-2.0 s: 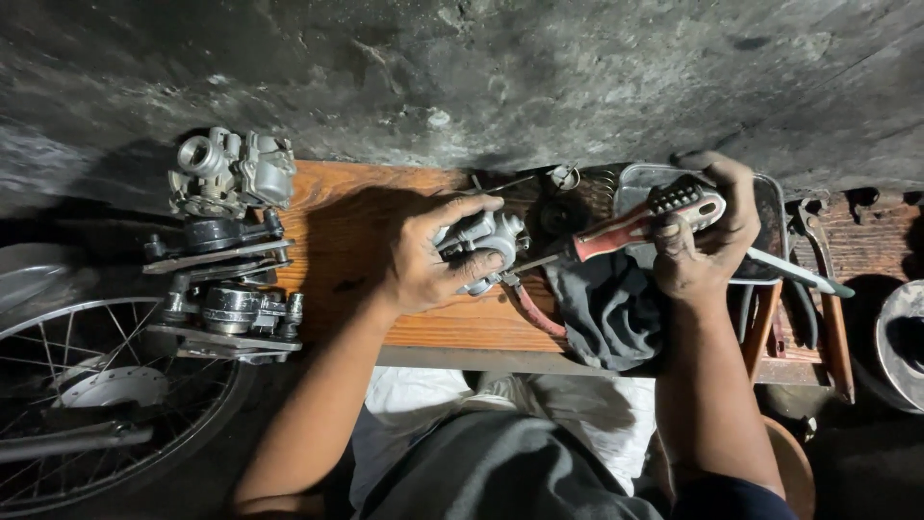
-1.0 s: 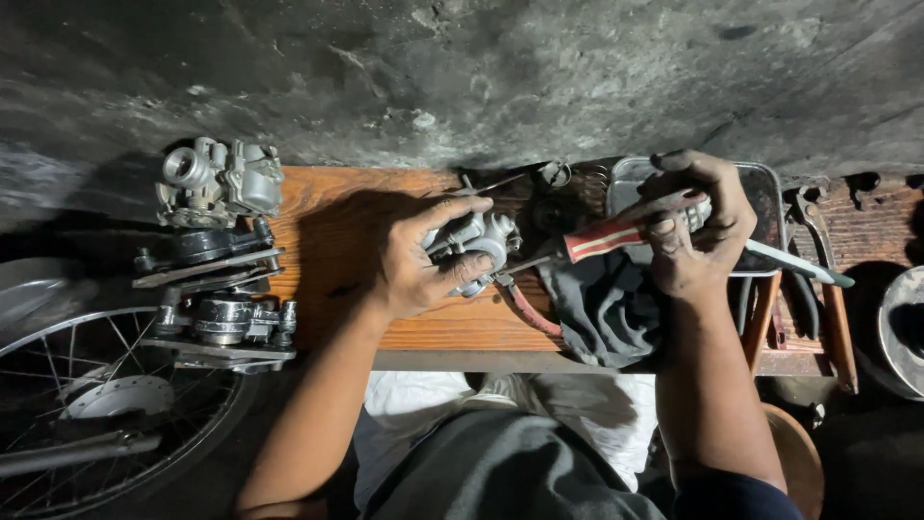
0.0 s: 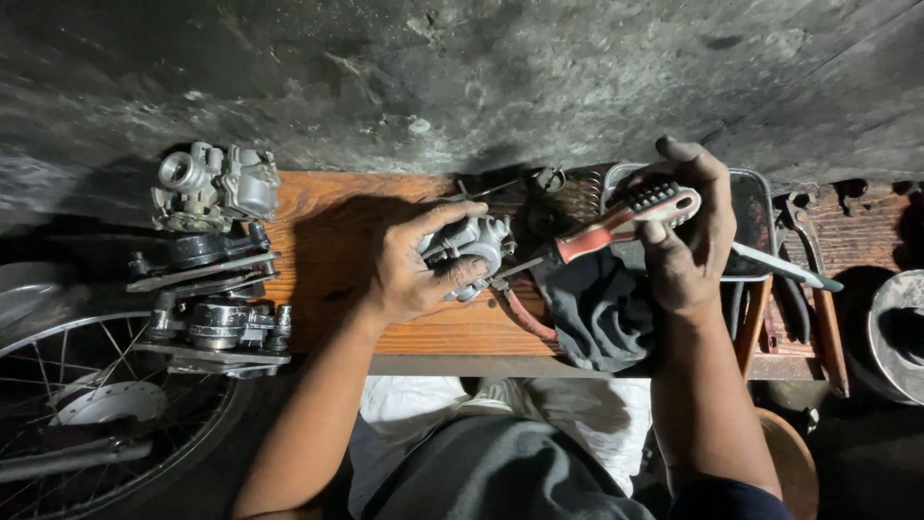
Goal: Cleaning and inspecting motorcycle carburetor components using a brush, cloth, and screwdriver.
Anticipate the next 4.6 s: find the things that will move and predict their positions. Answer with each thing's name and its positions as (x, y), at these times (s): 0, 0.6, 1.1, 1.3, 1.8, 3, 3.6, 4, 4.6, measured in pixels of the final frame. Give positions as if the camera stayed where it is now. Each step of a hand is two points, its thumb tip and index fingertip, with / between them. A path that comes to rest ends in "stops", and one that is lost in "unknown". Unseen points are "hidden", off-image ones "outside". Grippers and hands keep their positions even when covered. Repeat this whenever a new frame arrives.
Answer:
right hand: (649, 228)/(672, 148) (641, 213)/(662, 165) (657, 221)/(666, 162) (642, 222)/(653, 178) (646, 214)/(658, 162) (638, 228)/(674, 136) (644, 234)/(678, 143) (655, 237)/(667, 147) (648, 238)/(661, 149)

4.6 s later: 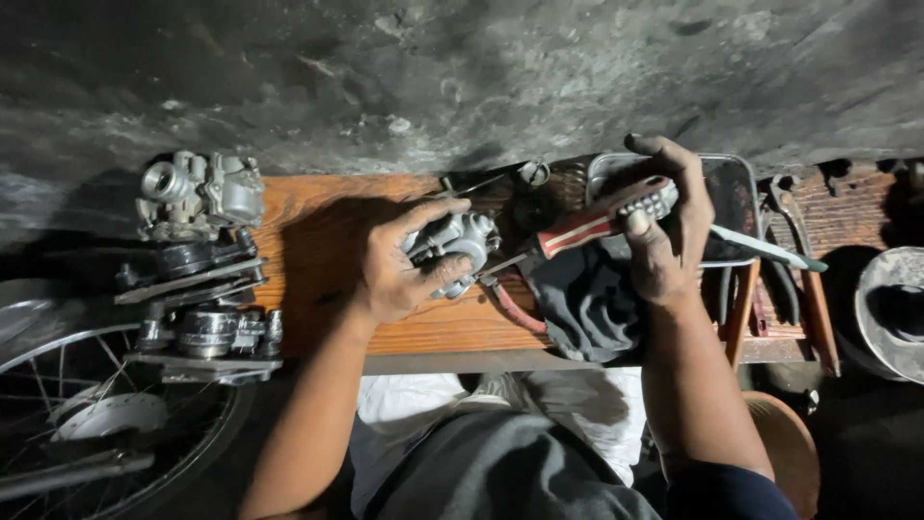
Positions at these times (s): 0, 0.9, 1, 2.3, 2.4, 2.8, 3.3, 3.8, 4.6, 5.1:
right hand: (624, 229)/(635, 139) (613, 222)/(650, 139) (607, 222)/(640, 152) (612, 235)/(628, 154) (626, 235)/(629, 164) (622, 224)/(644, 152) (629, 240)/(647, 147) (614, 239)/(631, 175) (633, 227)/(635, 144) (606, 223)/(621, 191)

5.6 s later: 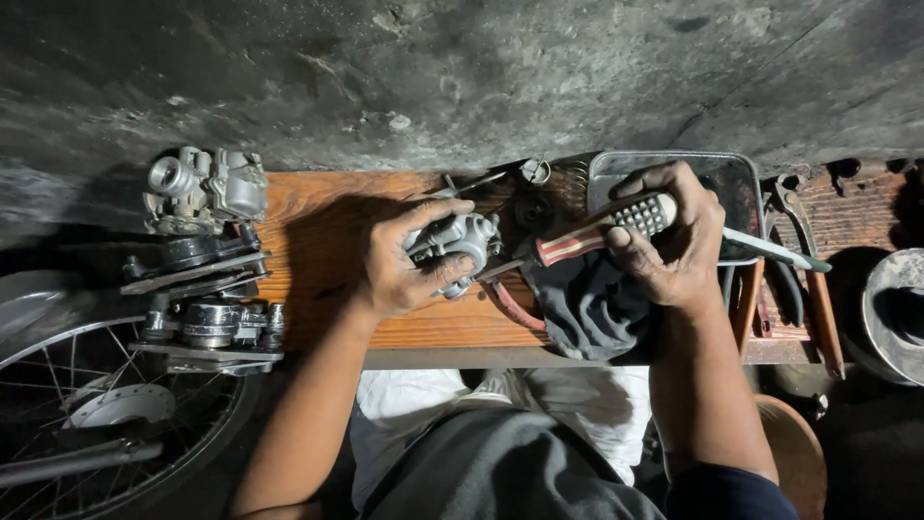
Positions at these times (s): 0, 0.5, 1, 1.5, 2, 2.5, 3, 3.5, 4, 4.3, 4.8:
silver metal carburetor: (455, 251) (452, 251) (452, 251) (449, 252) (452, 249) (472, 271) (474, 269) stops
screwdriver with stars-and-stripes handle: (580, 240) (578, 240) (579, 242) (579, 242) (588, 254) (609, 226) (601, 226) (596, 227) (590, 224) stops
left hand: (475, 271)/(469, 218) (477, 268)/(472, 219) (477, 268)/(470, 217) (476, 268)/(467, 217) (474, 270)/(461, 211) (501, 290)/(489, 243) (505, 283)/(483, 236) (504, 282)/(479, 236) (507, 270)/(474, 229) stops
right hand: (610, 233)/(625, 196) (615, 232)/(623, 187) (621, 239)/(629, 195) (620, 233)/(630, 199) (617, 250)/(634, 208) (681, 227)/(705, 196) (667, 216)/(679, 192) (657, 221)/(679, 192) (662, 201)/(650, 180) (676, 217)/(675, 143) (658, 225)/(700, 143)

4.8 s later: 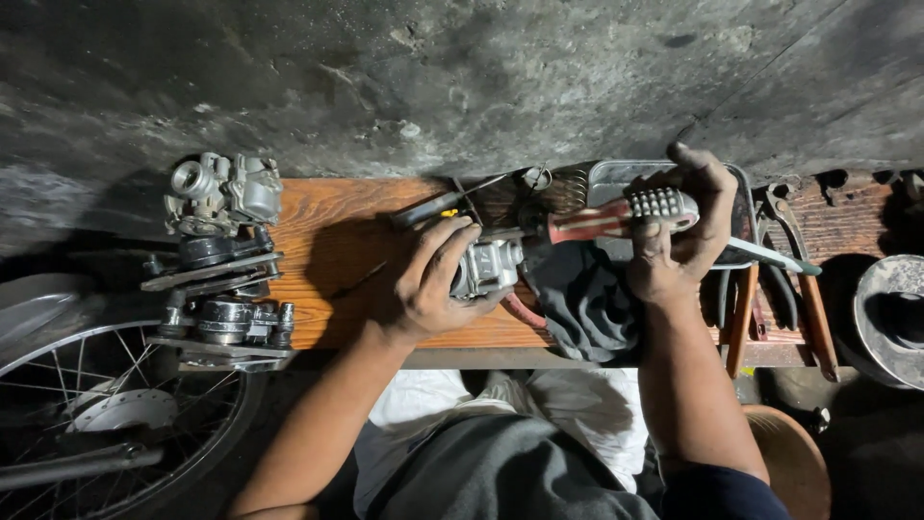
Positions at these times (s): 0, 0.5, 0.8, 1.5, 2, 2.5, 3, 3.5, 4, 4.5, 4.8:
right hand: (655, 227)/(692, 150) (654, 218)/(684, 151) (660, 234)/(673, 157) (649, 237)/(680, 158) (647, 246)/(664, 164) (673, 238)/(663, 180) (643, 228)/(660, 177) (636, 234)/(664, 175) (636, 243)/(663, 168) (642, 226)/(655, 175) (633, 239)/(662, 173)

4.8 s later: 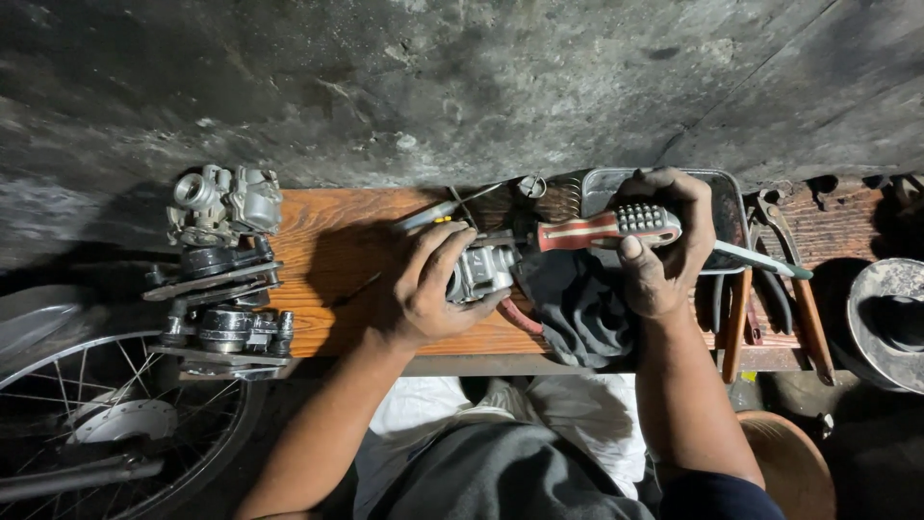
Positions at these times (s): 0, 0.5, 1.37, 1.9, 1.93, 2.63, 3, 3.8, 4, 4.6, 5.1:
right hand: (623, 244)/(650, 181) (634, 236)/(638, 191) (621, 242)/(641, 176) (613, 238)/(639, 176) (614, 237)/(638, 176) (611, 244)/(633, 178) (624, 222)/(625, 177) (619, 233)/(628, 189) (625, 234)/(626, 190) (616, 230)/(620, 207) (620, 235)/(631, 183)

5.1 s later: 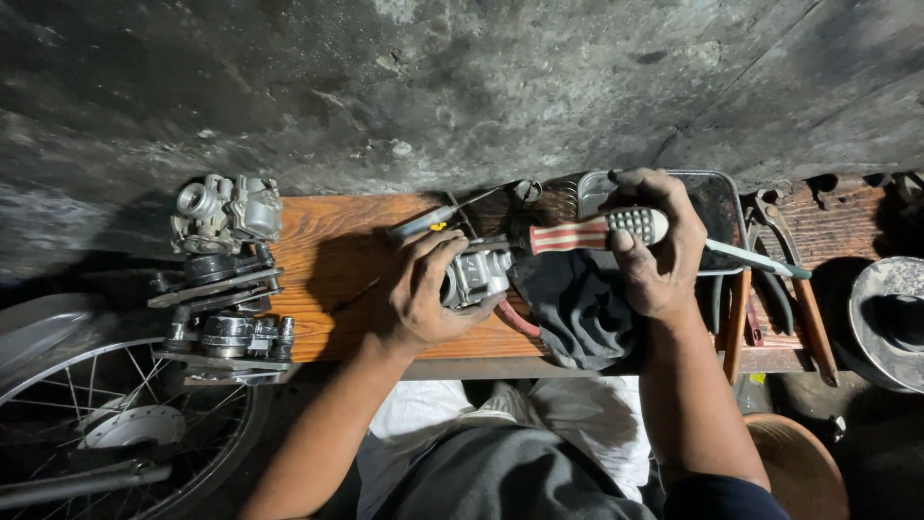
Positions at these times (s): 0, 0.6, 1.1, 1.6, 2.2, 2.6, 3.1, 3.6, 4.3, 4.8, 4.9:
right hand: (615, 240)/(627, 187) (613, 238)/(621, 166) (609, 237)/(615, 179) (611, 233)/(623, 190) (607, 237)/(631, 181) (608, 233)/(632, 170) (606, 227)/(632, 184) (600, 241)/(625, 176) stops

